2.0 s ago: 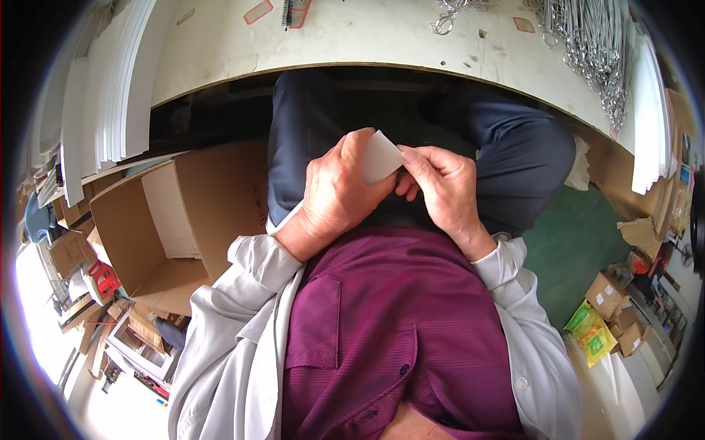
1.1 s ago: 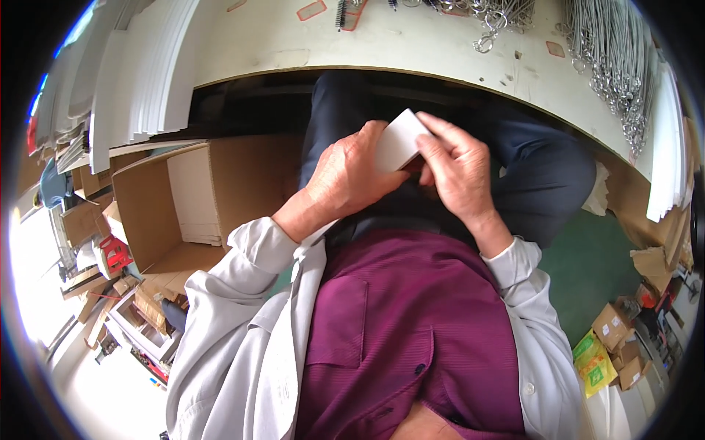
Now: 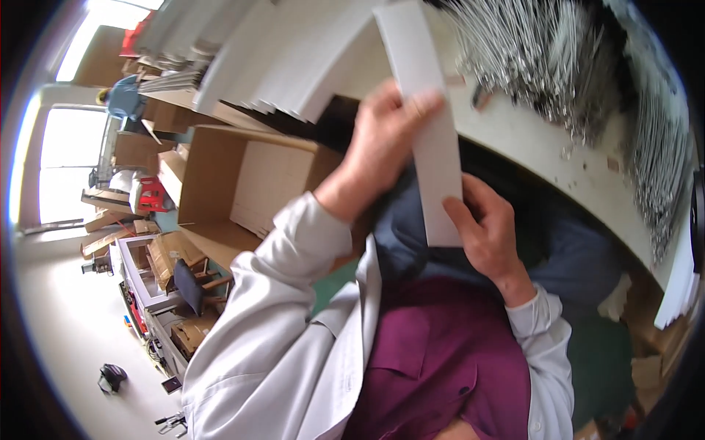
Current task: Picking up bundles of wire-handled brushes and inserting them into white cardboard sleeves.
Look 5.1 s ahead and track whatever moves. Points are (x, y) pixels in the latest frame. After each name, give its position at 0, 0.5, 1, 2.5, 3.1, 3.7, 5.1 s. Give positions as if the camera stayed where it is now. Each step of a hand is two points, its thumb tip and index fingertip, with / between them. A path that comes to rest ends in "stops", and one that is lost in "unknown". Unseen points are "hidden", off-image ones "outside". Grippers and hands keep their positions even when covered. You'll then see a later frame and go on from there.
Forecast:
long white cardboard sleeve: (427, 121) (322, 42) (243, 42) hidden hidden hidden hidden
long white cardboard sleeve: hidden hidden hidden hidden (686, 252) (634, 148) (480, 156)
left hand: (443, 100)/(440, 101) (312, 92)/(300, 79) (235, 63)/(229, 61) (401, 74)/(398, 69) (395, 77)/(395, 71) (476, 146)/(484, 128) (502, 189)/(533, 155)
right hand: (447, 198)/(445, 182) (506, 155)/(507, 147) (518, 149)/(517, 146) (658, 302)/(670, 296) (659, 300)/(676, 297) (632, 252)/(668, 233) (538, 202)/(561, 189)

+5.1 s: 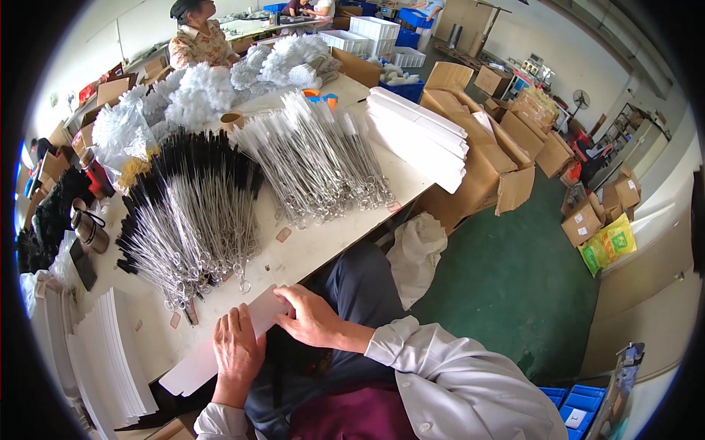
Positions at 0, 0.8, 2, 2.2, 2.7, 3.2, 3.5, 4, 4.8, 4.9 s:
long white cardboard sleeve: (224, 343) (226, 350) (237, 344) (249, 335) (249, 324) (246, 313) (244, 302) (244, 296) (253, 302) (255, 301)
left hand: (259, 336)/(241, 304) (266, 342)/(251, 312) (268, 343)/(251, 315) (259, 346)/(239, 317) (256, 347)/(232, 313) (249, 336)/(224, 303) (244, 326)/(222, 296) (243, 315)/(224, 292) (250, 328)/(231, 301) (246, 330)/(232, 302)
right hand: (277, 316)/(278, 291) (278, 311)/(283, 315) (284, 333)/(264, 302) (286, 329)/(267, 297) (281, 328)/(262, 295) (280, 313)/(261, 281) (278, 303)/(259, 271) (277, 293)/(258, 268) (262, 319)/(241, 293) (265, 317)/(244, 294)

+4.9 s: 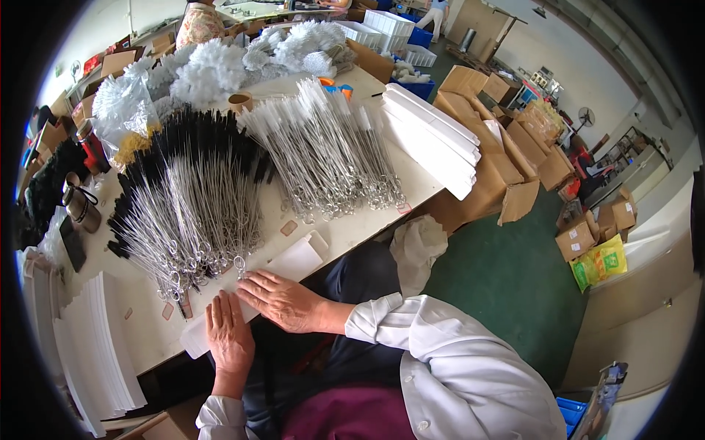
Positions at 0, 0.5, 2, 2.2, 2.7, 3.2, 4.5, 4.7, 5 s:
long white cardboard sleeve: (253, 294) (252, 297) (260, 325) (271, 328) (277, 343) (283, 349) (294, 357) (291, 358) (284, 355)
left hand: (242, 323)/(228, 294) (216, 338)/(208, 313) (271, 353)/(247, 330) (277, 354)/(253, 328) (291, 354)/(268, 323) (297, 355)/(278, 336) (304, 359)/(281, 346) (302, 359)/(278, 346) (296, 359)/(274, 344)
right hand: (262, 312)/(242, 286) (301, 280)/(288, 250) (289, 319)/(284, 293) (286, 319)/(284, 300) (286, 340)/(289, 341) (290, 342)/(284, 332) (288, 341)/(296, 348) (289, 350)/(290, 346) (286, 361)/(277, 341)

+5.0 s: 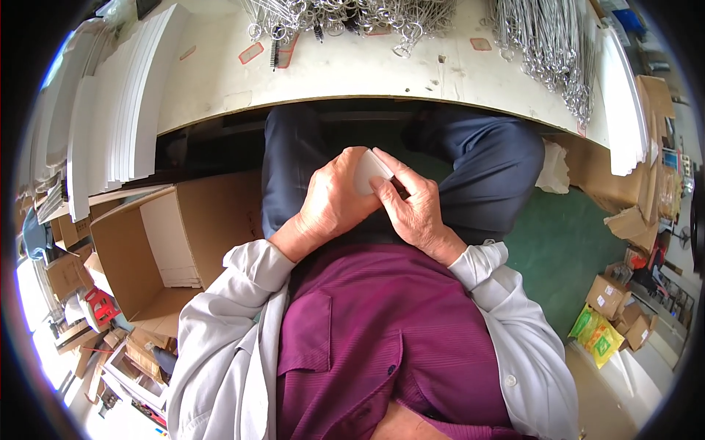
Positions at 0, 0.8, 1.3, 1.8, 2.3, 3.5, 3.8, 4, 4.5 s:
long white cardboard sleeve: (369, 174) (246, 165) (194, 107) (191, 89) stops
black-bristled wire brush bundle: hidden hidden (433, 17) (455, 35) (464, 54) (558, 43) stops
left hand: (380, 186)/(367, 154) (270, 145)/(235, 114) (256, 36)/(225, 19) (428, 93)/(421, 99) (437, 135)/(432, 145) (490, 58)/(479, 48) (495, 52)/(479, 41) (491, 50)/(475, 39) (472, 41)/(459, 37)
right hand: (372, 182)/(375, 152) (414, 102)/(421, 88) (396, 60)/(417, 45) (437, 86)/(432, 88) (453, 63)/(423, 61) (536, 70)/(515, 70) (532, 70)/(515, 72) stops

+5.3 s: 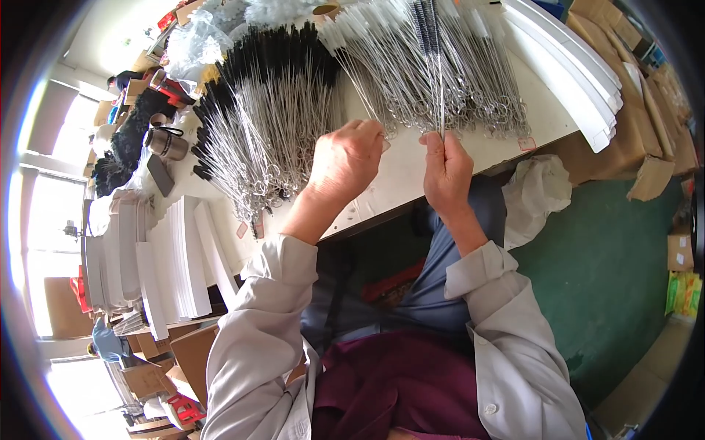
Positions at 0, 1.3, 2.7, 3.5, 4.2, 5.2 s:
black-bristled wire brush bundle: (436, 84) (373, 64) (331, 197) (332, 209) (316, 229) (311, 225)
white-bristled wire brush bundle: (359, 86) (233, 213) (323, 228) (345, 254) (331, 246) (328, 237)
left hand: (380, 137)/(377, 134) (113, 158)/(143, 173) (253, 204)/(267, 209) (285, 229)/(300, 224) (254, 220)/(265, 213) (250, 213)/(252, 204)
right hand: (431, 134)/(425, 143) (394, 115)/(378, 125) (364, 231)/(359, 250) (359, 242)/(355, 259) (365, 249)/(362, 260) (364, 253)/(361, 255)

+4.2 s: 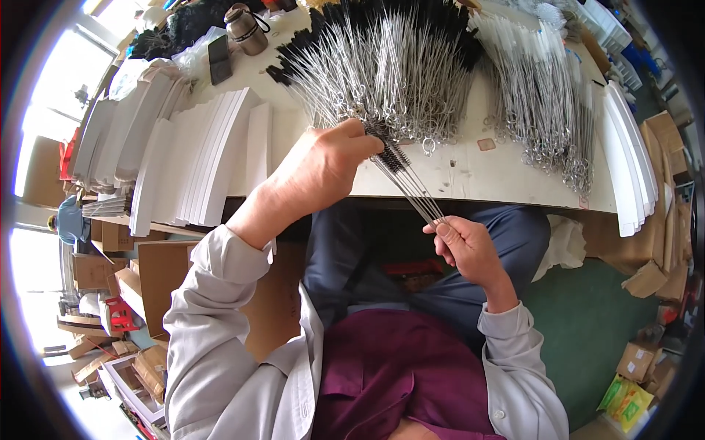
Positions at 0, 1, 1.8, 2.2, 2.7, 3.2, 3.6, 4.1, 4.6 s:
long white cardboard sleeve: (259, 159) (259, 159) (259, 159) (259, 159) (258, 175) (230, 161) (242, 167) (285, 182) (329, 196)
black-bristled wire brush bundle: (411, 184) (404, 178) (399, 191) (398, 191) (388, 190) (369, 218) (359, 232) (397, 229) hidden
white-bristled wire brush bundle: (419, 207) (416, 197) (414, 212) (412, 206) (401, 204) (381, 228) (374, 239) (401, 231) hidden
left hand: (357, 144)/(374, 142) (349, 135)/(358, 127) (418, 190)/(419, 207) (410, 198)/(413, 211) (273, 200)/(250, 187) (263, 152)/(268, 138) (264, 149)/(276, 135) (330, 172)/(346, 168) (384, 246)/(385, 239)
right hand: (438, 224)/(426, 234) (435, 227)/(425, 228) (430, 239)/(415, 253) (424, 224)/(418, 208) (418, 225)/(410, 213) (412, 250)/(403, 240) (407, 258)/(402, 251) (399, 238)/(397, 220) (402, 244)/(412, 213)

